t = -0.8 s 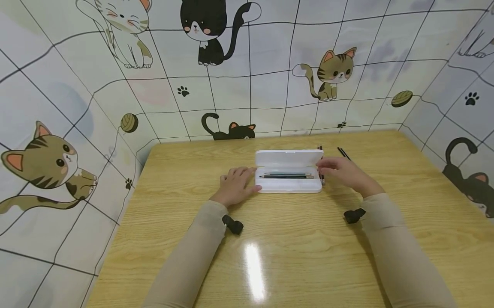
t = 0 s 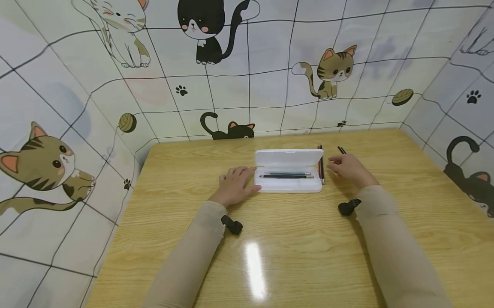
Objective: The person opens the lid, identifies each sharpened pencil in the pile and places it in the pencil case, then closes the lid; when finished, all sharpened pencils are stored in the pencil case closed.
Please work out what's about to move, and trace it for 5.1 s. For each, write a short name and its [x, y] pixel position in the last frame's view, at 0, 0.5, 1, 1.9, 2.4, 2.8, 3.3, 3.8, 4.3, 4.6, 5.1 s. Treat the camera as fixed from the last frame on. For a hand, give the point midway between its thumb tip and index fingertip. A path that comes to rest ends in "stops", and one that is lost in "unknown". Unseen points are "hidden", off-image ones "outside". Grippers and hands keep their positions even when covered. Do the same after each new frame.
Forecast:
black sharpened pencil: [323, 164] [323, 164] [329, 164] [337, 169] [338, 170] [337, 169] [337, 167] [337, 161] [335, 157] stops
right hand: [332, 162] [324, 161] [332, 162] [339, 163] [339, 164] [339, 164] [338, 160] [339, 154] stops

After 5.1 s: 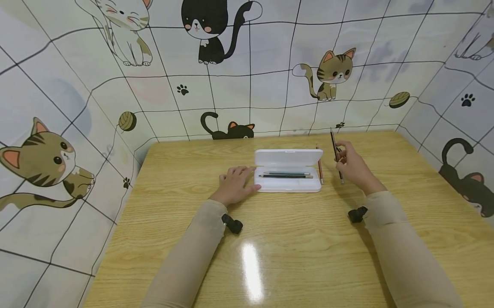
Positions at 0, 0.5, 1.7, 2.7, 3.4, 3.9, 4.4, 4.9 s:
black sharpened pencil: [337, 156] [334, 159] [324, 160] [304, 163] [299, 165] [297, 168] [293, 170] [288, 173]
right hand: [340, 153] [338, 156] [327, 159] [311, 164] [307, 165] [303, 167] [299, 168] [297, 172]

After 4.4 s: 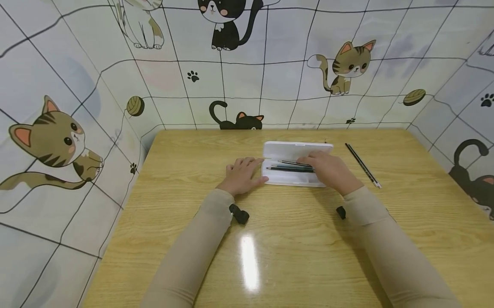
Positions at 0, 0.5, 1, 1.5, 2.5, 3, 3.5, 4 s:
black sharpened pencil: [303, 164] [297, 167] stops
right hand: [309, 163] [306, 167] [304, 167] [302, 168] [298, 168] [306, 171] [315, 167] [340, 159]

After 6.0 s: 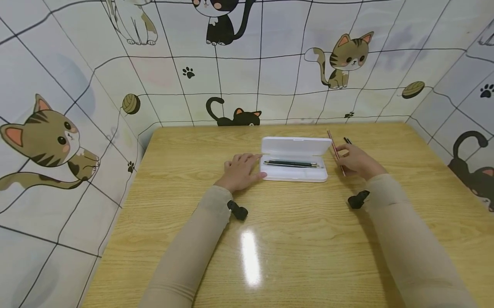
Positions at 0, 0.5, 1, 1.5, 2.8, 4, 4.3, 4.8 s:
red sharpened pencil: [337, 153] [342, 150] [344, 147] [345, 147] [356, 133] [354, 131] [346, 134] [332, 140]
right hand: [339, 155] [344, 152] [346, 147] [347, 146] [359, 136] [355, 132] [349, 135] [335, 140]

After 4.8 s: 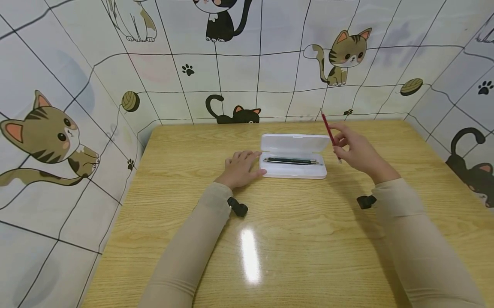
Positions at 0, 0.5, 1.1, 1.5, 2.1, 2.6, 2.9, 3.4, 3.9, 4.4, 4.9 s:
red sharpened pencil: [331, 137] [318, 143] [309, 145] [302, 151] [299, 152] [295, 154] stops
right hand: [334, 137] [324, 145] [315, 147] [310, 152] [306, 153] [301, 153] [300, 155] [298, 156] [300, 156] [303, 156] [307, 158]

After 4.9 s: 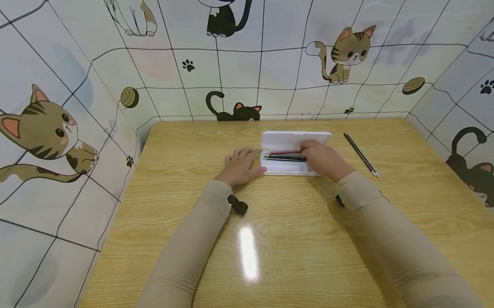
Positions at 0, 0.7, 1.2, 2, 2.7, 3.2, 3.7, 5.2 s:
right hand: [307, 156] [306, 154] [323, 152] [334, 134] [331, 138] [330, 145] [330, 148] [324, 158]

